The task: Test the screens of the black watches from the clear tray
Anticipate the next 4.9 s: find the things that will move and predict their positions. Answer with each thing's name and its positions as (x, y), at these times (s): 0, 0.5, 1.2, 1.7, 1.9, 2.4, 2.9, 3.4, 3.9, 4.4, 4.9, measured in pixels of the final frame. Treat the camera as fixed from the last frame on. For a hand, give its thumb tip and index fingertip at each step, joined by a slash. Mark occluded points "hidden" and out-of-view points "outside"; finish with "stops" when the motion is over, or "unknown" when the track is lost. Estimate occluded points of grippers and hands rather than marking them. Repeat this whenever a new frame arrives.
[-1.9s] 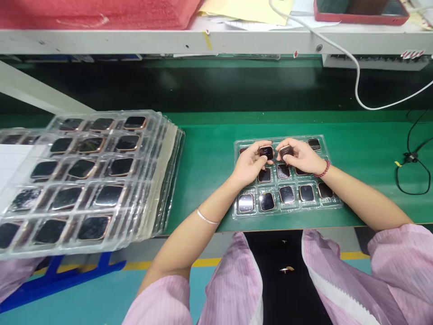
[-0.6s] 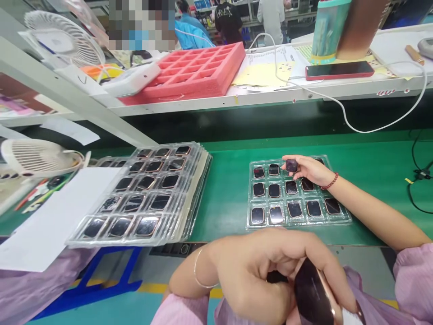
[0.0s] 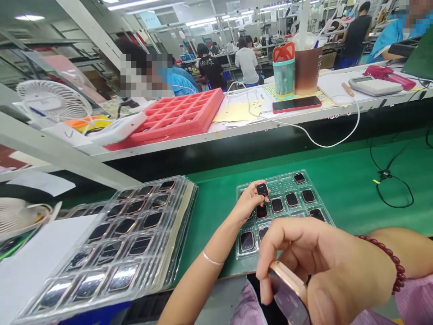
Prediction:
black square smartwatch: (262, 190) (260, 194) (253, 197) (247, 199) (262, 191) (260, 193) (261, 187) (266, 192) (266, 191) (263, 190) (262, 192)
black square smartwatch: (290, 293) (281, 183) (292, 184) (302, 184) (277, 181) (275, 185) (273, 181) (273, 186) (272, 186) (272, 184) (275, 185)

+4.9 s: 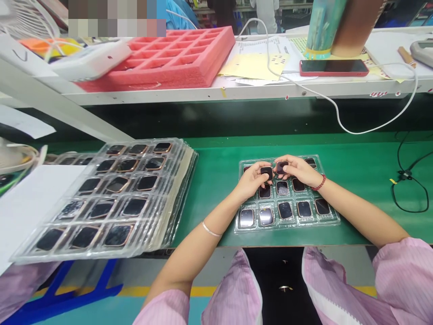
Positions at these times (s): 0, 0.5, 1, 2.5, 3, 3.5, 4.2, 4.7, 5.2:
black square smartwatch: (267, 172) (280, 166) (280, 166) hidden hidden hidden hidden hidden hidden
black square smartwatch: (282, 168) (294, 166) (294, 164) hidden hidden hidden hidden hidden hidden
black square smartwatch: (248, 189) (248, 189) (248, 189) (269, 170) (267, 170) (268, 173) (267, 173) stops
black square smartwatch: (310, 162) (310, 162) (310, 162) (283, 165) (283, 167) (281, 167) (285, 169) (283, 172) (284, 173)
left hand: (271, 176)/(270, 168) (277, 164)/(279, 165) (249, 195)/(244, 188) (265, 169)/(271, 160) (265, 168)/(270, 160) (268, 175)/(271, 164) (269, 177)/(271, 168) stops
right hand: (280, 170)/(275, 165) (302, 159)/(303, 162) (308, 168)/(310, 164) (286, 168)/(277, 159) (285, 170)/(277, 161) (282, 170)/(274, 161) (282, 173)/(277, 165) (279, 173)/(276, 169) (279, 173)/(276, 169)

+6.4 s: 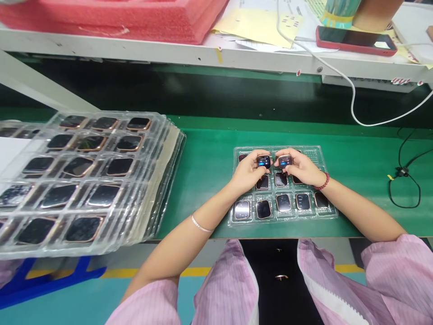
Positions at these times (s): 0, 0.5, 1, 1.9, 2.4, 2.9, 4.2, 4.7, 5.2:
left hand: (265, 170)/(269, 156) (267, 161)/(270, 158) (267, 166)/(270, 156) (268, 167)/(271, 160) (269, 167)/(271, 160) (269, 170)/(270, 159) (262, 173)/(269, 154) (266, 171)/(269, 154) (267, 170)/(269, 155)

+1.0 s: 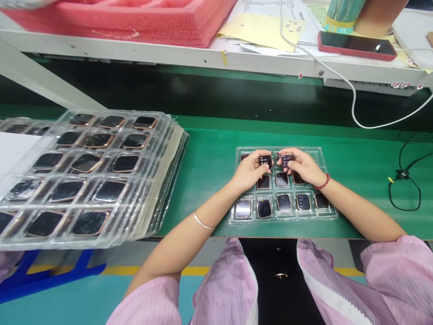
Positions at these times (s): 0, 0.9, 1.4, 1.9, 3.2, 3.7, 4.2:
left hand: (268, 165)/(271, 155) (270, 166)/(272, 160) (270, 166)/(272, 160) (270, 169)/(271, 158) (263, 172)/(270, 154) (267, 170)/(271, 153) (268, 169)/(271, 155)

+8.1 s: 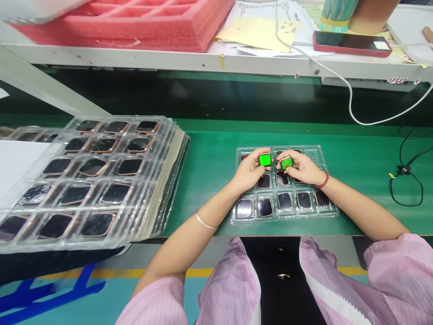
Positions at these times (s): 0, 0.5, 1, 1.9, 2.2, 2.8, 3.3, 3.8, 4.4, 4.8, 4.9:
black square smartwatch: (265, 160) (263, 163) (264, 162) (254, 148) (252, 148) (267, 160) (266, 163) stops
black square smartwatch: (287, 162) (284, 164) (284, 163) (297, 142) (298, 143) (290, 158) (287, 161) stops
left hand: (264, 171)/(270, 152) (269, 168)/(270, 154) (269, 170)/(270, 155) (249, 142)/(259, 144) (243, 137)/(262, 150) (269, 169)/(272, 152) (269, 169)/(273, 154) (269, 170)/(274, 155) (271, 166)/(274, 159) (272, 167)/(274, 161) (271, 170)/(274, 158)
right hand: (284, 172)/(277, 163) (283, 170)/(276, 162) (284, 171)/(275, 161) (301, 136)/(286, 144) (303, 137)/(285, 147) (283, 167)/(281, 156) (283, 169)/(279, 159) stops

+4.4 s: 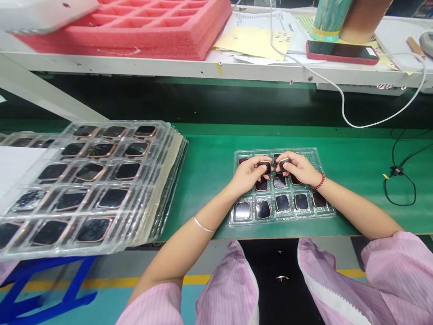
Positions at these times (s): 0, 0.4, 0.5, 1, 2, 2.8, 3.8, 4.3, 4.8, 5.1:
black square smartwatch: (265, 167) (265, 167) (266, 165) (264, 164) outside (262, 158) (260, 162) (215, 204) (244, 168) (261, 160)
black square smartwatch: (286, 165) (285, 165) (286, 164) (285, 164) (286, 163) hidden (282, 160) (343, 191) (298, 163) (284, 154)

